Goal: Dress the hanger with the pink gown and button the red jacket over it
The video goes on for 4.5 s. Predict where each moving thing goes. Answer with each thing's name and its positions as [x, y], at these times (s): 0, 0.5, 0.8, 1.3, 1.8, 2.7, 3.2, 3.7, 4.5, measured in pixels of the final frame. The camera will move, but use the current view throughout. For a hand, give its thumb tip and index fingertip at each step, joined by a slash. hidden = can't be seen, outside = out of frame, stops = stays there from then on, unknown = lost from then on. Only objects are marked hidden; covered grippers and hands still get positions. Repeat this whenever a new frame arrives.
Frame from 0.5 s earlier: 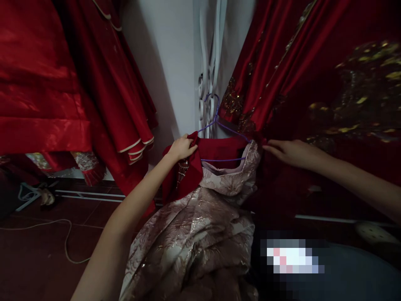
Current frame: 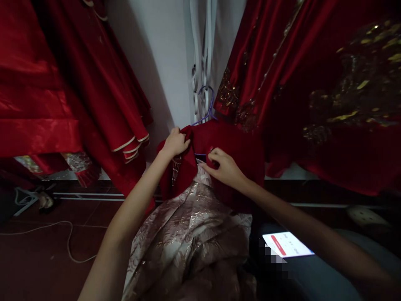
left hand: [190, 141]/[186, 141] [212, 151]/[211, 146] [205, 159]/[207, 154] [207, 161]/[206, 158] [208, 161]/[210, 158] [213, 159]/[211, 158] [211, 159]/[213, 159] [204, 177]/[210, 168] [182, 169]/[181, 166]
right hand: [202, 167]/[210, 169] [211, 157]/[213, 151] [216, 161]/[217, 156] [213, 160]/[213, 156] [215, 158]/[213, 155] [216, 157]/[214, 153] [215, 159]/[222, 151] [224, 173]/[229, 165] [210, 185]/[210, 171]

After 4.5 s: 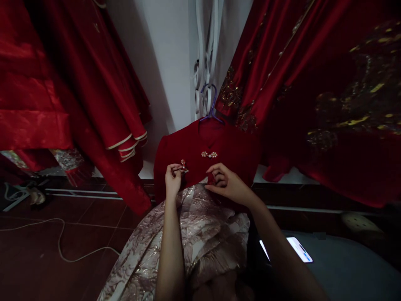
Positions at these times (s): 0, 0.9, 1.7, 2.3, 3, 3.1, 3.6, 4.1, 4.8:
left hand: [180, 170]/[179, 167] [183, 169]/[183, 164] [185, 170]/[185, 166] [184, 170]/[185, 167] [184, 171]/[184, 167] [183, 170]/[184, 167] [179, 173]/[180, 169] [185, 188]/[177, 181] [184, 190]/[185, 177]
right hand: [208, 188]/[209, 173] [190, 167]/[192, 162] [190, 168]/[190, 162] [190, 167]/[188, 163] [188, 166]/[186, 164] [187, 167]/[186, 164] [199, 174]/[197, 165] [207, 190]/[206, 190] [208, 195]/[210, 190]

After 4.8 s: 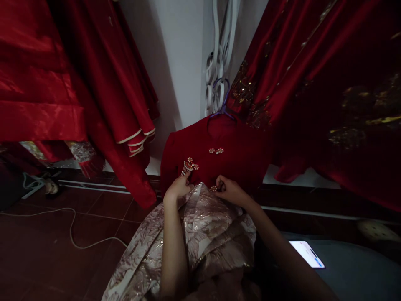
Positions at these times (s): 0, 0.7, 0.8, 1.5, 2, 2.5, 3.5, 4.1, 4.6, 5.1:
left hand: [192, 186]/[193, 173] [191, 184]/[187, 170] [189, 181]/[186, 173] [199, 199]/[203, 188] [207, 194]/[210, 187] [208, 188]/[207, 186] [204, 189]/[202, 185] [204, 186]/[205, 184] [208, 186]/[205, 184] [207, 173]/[199, 166]
right hand: [216, 192]/[219, 187] [211, 191]/[214, 187] [212, 189]/[215, 186] [218, 181]/[220, 180] [215, 184]/[215, 181] [212, 184]/[209, 180] [222, 175]/[224, 174] [211, 185]/[211, 183] stops

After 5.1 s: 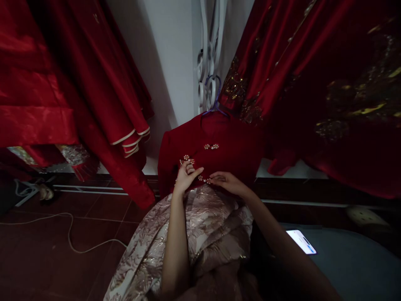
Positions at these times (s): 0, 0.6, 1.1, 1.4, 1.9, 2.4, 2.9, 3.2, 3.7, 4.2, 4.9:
red jacket with jeweled clasps: [211, 152] [211, 152] [211, 151] [211, 152] [211, 153] [213, 152] [217, 151] [218, 152] [219, 139] [219, 146] [178, 173]
pink brocade gown: [195, 237] [195, 237] [195, 237] [195, 237] [195, 237] [195, 237] [195, 237] [195, 237] [195, 237] [195, 237] [204, 221]
left hand: [202, 170]/[195, 164] [206, 185]/[201, 183] [207, 182]/[199, 182] [188, 161]/[192, 160] [191, 162]/[193, 162] [209, 159]/[208, 163] [217, 148]/[214, 146] [215, 147]/[215, 147] [179, 139]/[178, 124] [171, 149]/[170, 148] [178, 132]/[176, 138]
right hand: [210, 182]/[208, 179] [208, 181]/[207, 179] [207, 182]/[206, 180] [214, 188]/[210, 186] [211, 190]/[207, 188] [218, 193]/[212, 191] [224, 195]/[218, 194] [222, 163]/[218, 162] [223, 131]/[242, 129] [247, 124]/[252, 140] [263, 127]/[261, 127]

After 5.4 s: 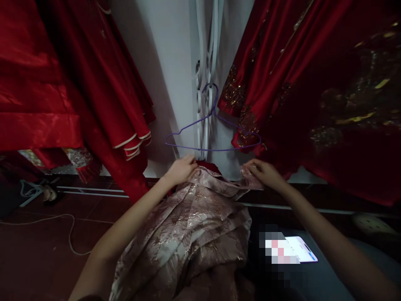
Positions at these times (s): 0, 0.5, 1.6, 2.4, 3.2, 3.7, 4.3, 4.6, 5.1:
red jacket with jeweled clasps: [204, 166] [204, 166] [204, 166] [204, 166] [204, 166] [172, 178] [163, 164] [181, 167] [179, 160]
pink brocade gown: [194, 230] [198, 230] [198, 226] [198, 221] [198, 223] [196, 220] [197, 218] [200, 227] [193, 228]
left hand: [199, 171]/[196, 169] [213, 173]/[212, 174] [213, 173]/[212, 173] [183, 142]/[186, 143] [168, 139]/[170, 141] [171, 161]/[169, 155] [166, 140]/[163, 142] [202, 121]/[200, 121] [190, 129]/[189, 133]
right hand: [247, 168]/[245, 169] [278, 142]/[274, 142] [285, 144]/[284, 145] [250, 129]/[249, 131] [248, 130]/[247, 134] [243, 130]/[242, 136] [246, 130]/[245, 135] [252, 134]/[250, 140] [208, 144]/[214, 144]

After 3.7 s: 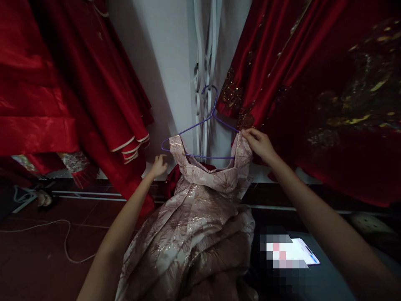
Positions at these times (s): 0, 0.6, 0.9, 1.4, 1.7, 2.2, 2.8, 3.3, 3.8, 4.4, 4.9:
red jacket with jeweled clasps: [172, 181] [162, 166] [183, 171] [180, 163] [183, 163] [187, 158] [209, 160] stops
pink brocade gown: [198, 226] [199, 224] [202, 233] [192, 246] stops
left hand: [170, 163]/[168, 157] [165, 142]/[162, 143] [201, 122]/[199, 122] [190, 130]/[189, 135] [189, 133]/[187, 136] [189, 139]/[190, 133] [195, 140]/[191, 133] [207, 147]/[211, 154] [208, 164]/[199, 162] [210, 168]/[210, 164] [208, 169]/[210, 166]
right hand: [243, 132]/[242, 137] [247, 131]/[245, 136] [252, 135]/[251, 142] [208, 146]/[213, 145] unknown

